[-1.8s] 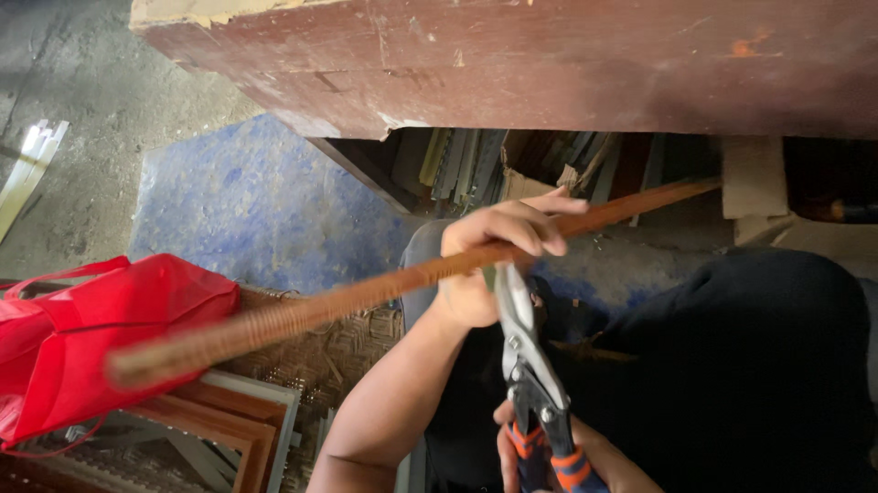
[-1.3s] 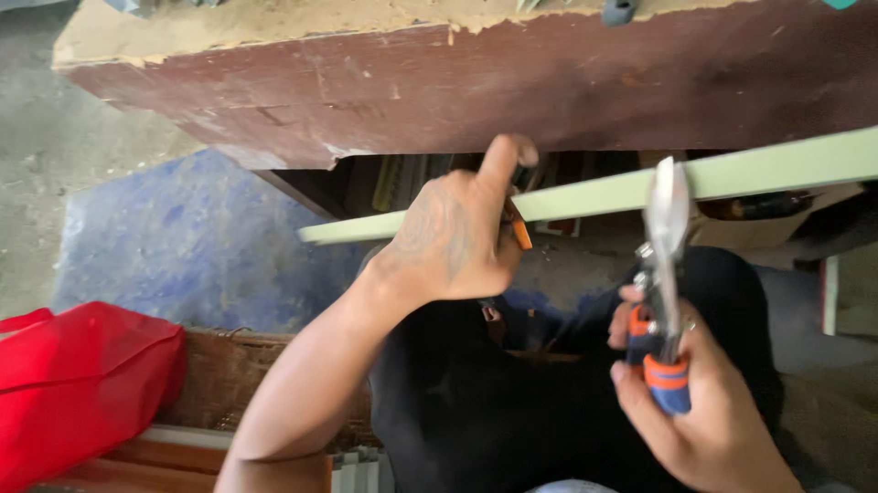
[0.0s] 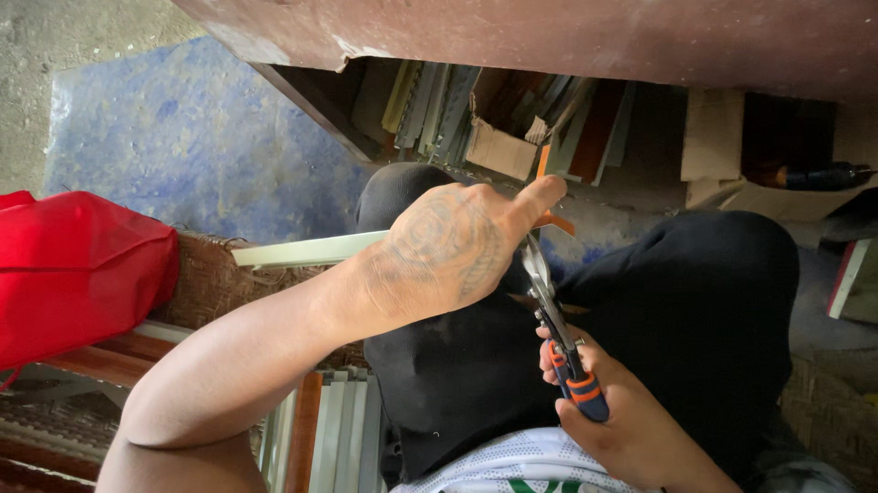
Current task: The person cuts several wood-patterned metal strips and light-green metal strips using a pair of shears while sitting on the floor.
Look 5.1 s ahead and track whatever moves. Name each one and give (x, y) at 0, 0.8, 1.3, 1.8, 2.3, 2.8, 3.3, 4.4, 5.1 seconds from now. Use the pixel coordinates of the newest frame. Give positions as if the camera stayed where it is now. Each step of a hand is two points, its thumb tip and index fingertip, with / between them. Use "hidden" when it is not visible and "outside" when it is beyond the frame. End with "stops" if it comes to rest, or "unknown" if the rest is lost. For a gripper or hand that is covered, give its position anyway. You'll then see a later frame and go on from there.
shears with orange and blue handles: (558, 331) (556, 318) (587, 291) (583, 280) (583, 280) (585, 286) (602, 336) (553, 362) (548, 360)
wood-patterned metal strip with light-green back: (528, 226) (490, 214) outside outside hidden hidden hidden hidden hidden
wood-patterned metal strip with light-green back: hidden hidden hidden hidden outside (579, 219) (418, 217) (409, 206) (409, 201)
left hand: (507, 233)/(547, 174) (478, 236)/(498, 173) (170, 9)/outside outside outside (600, 241)/(581, 204) (551, 200)/(550, 165) (550, 209)/(513, 239) (550, 229)/(526, 240)
right hand: (559, 408)/(538, 339) (547, 381)/(543, 356) (575, 334)/(560, 301) (570, 329)/(560, 296) (571, 328)/(560, 294) (568, 325)/(555, 291) (579, 429)/(554, 354) (549, 388)/(513, 403) (557, 395)/(523, 411)

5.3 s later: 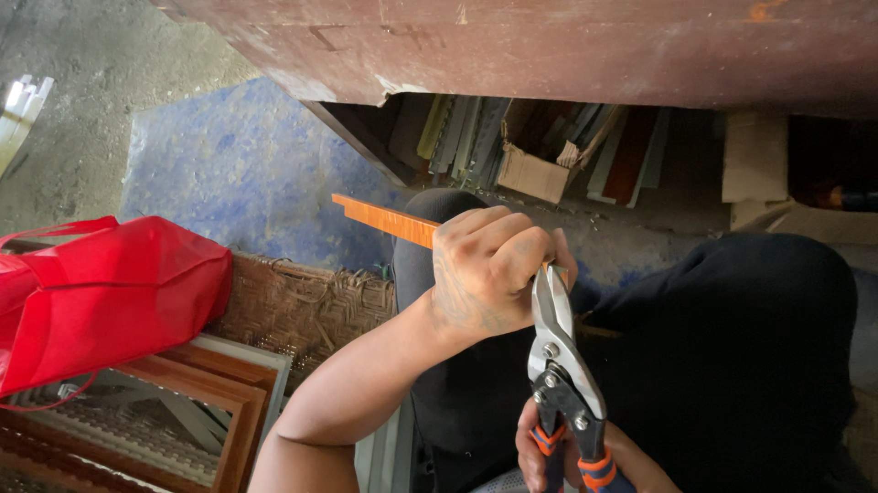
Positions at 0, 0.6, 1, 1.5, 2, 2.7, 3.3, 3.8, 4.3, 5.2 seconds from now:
shears with orange and blue handles: (564, 386) (560, 389) (560, 385) (603, 382) (606, 372) (594, 342) (593, 346) (593, 343) (595, 336) (579, 340)
wood-patterned metal strip with light-green back: (425, 233) (424, 233) (423, 233) (505, 243) (559, 256) (533, 226) (548, 236) (548, 233) (547, 233) (539, 234)
left hand: (561, 249)/(529, 269) (561, 262)/(533, 272) (559, 262)/(532, 270) (754, 278)/(688, 234) (510, 282)/(523, 202) (493, 249)/(507, 229) (504, 254)/(517, 238) (502, 248)/(520, 233) (501, 246)/(521, 234) (501, 259)/(493, 253)
right hand: (561, 419)/(533, 455) (554, 414)/(524, 440) (559, 462)/(529, 432) (580, 407)/(571, 345) (593, 419)/(569, 355) (597, 429)/(572, 360) (590, 424)/(568, 371) (591, 421)/(566, 359) (584, 402)/(567, 340) (580, 421)/(559, 354)

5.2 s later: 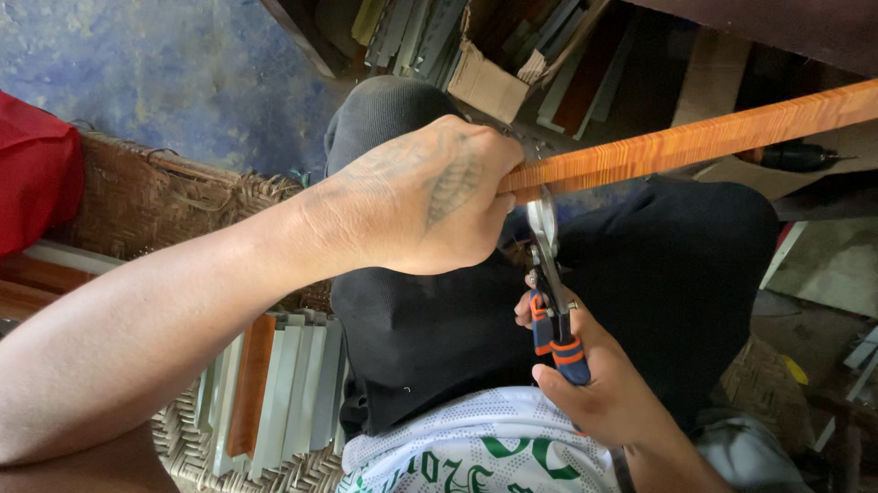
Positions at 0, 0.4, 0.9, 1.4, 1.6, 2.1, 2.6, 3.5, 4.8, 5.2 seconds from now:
shears with orange and blue handles: (551, 294) (548, 296) (548, 297) (550, 288) (549, 285) (549, 282) (554, 284) (578, 312) (564, 296) (559, 289)
wood-patterned metal strip with light-green back: (556, 174) (548, 180) (547, 181) (549, 182) (550, 182) (548, 147) (551, 170) (577, 180) (573, 207) (571, 206)
left hand: (504, 200)/(489, 190) (512, 201)/(496, 194) (516, 200)/(495, 195) (513, 202)/(497, 193) (514, 206)/(506, 189) (503, 173)/(488, 167) (507, 198)/(508, 153) (538, 200)/(600, 139) (524, 226)/(576, 161) (511, 228)/(562, 164)
right hand: (542, 376)/(529, 307) (540, 375)/(526, 300) (539, 374)/(526, 297) (532, 351)/(524, 297) (525, 333)/(524, 302) (534, 356)/(537, 281) (534, 340)/(537, 285) (572, 381)/(556, 332) (550, 353)/(535, 306) (535, 335)/(539, 315)

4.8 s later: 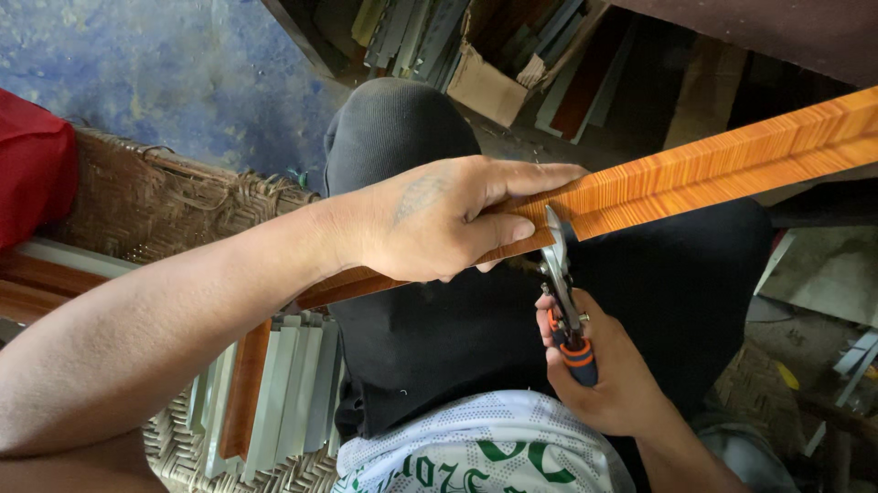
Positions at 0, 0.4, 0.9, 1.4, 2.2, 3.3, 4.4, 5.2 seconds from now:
shears with orange and blue handles: (565, 299) (560, 291) (609, 280) (572, 297) (538, 311) (537, 301) (536, 298) (524, 285)
wood-patterned metal strip with light-green back: (576, 208) (575, 207) (643, 53) (490, 58) (495, 150) (489, 150) stops
left hand: (528, 227)/(580, 163) (515, 228)/(565, 167) (567, 143)/(607, 61) (616, 79)/(641, 57) (579, 173)/(597, 186) (595, 183)/(591, 191) (593, 180)/(586, 193) (592, 171)/(601, 175)
right hand: (551, 356)/(537, 308) (537, 337)/(541, 317) (578, 369)/(590, 279) (546, 403)/(521, 302) (525, 423)/(486, 336) (525, 406)/(499, 323) (515, 392)/(496, 324) (492, 350)/(486, 319)

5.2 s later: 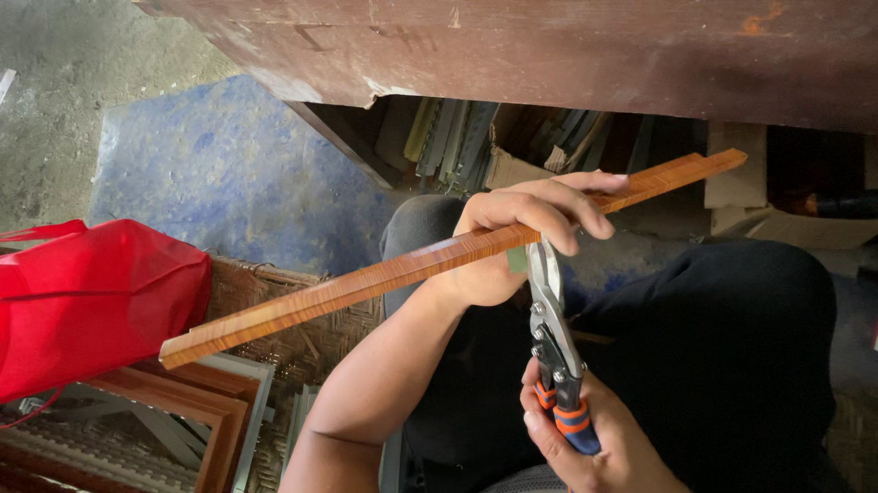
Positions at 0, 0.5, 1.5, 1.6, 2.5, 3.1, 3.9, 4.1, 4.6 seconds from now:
shears with orange and blue handles: (556, 351) (618, 361) (704, 320) (680, 343) (610, 335) (642, 329) (646, 278) (648, 270) (619, 189)
wood-patterned metal strip with light-green back: (473, 246) (468, 106) (612, 208) (601, 211) (585, 227) (527, 215) hidden hidden hidden
wood-patterned metal strip with light-green back: hidden hidden hidden hidden hidden hidden hidden outside (449, 102)
left hand: (560, 251)/(570, 252) (590, 186)/(598, 174) (588, 239)/(637, 137) (568, 239)/(644, 113) (572, 259)/(632, 176) (544, 246)/(560, 172) unknown
right hand: (532, 418)/(523, 387) (619, 453)/(558, 398) (648, 374)/(653, 312) (640, 403)/(640, 335) (596, 403)/(587, 351) (611, 382)/(606, 332) (638, 307)/(625, 286) (643, 294)/(629, 277) (572, 231)/(566, 218)

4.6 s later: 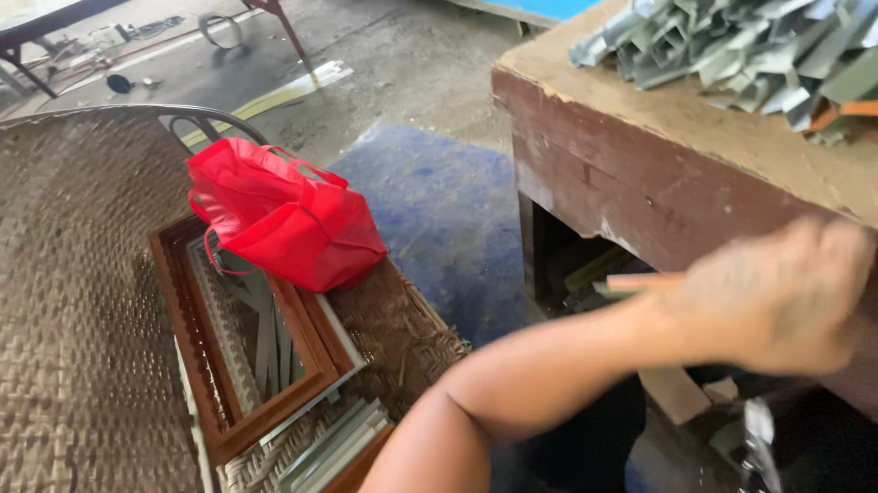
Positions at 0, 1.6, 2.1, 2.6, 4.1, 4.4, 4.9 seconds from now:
shears with orange and blue handles: (759, 452) (798, 419) (789, 417) (779, 414) outside stops
wood-patterned metal strip with light-green back: (665, 283) (769, 315) (783, 334) (770, 343) (698, 364) stops
left hand: (814, 297)/(820, 256) (795, 342)/(773, 316) (789, 315)/(795, 339) (788, 386)/(796, 340) (752, 432)/(697, 378) (754, 422)/(699, 379) (747, 418)/(699, 380)
right hand: (680, 452)/(680, 434) (639, 443)/(646, 411) unknown

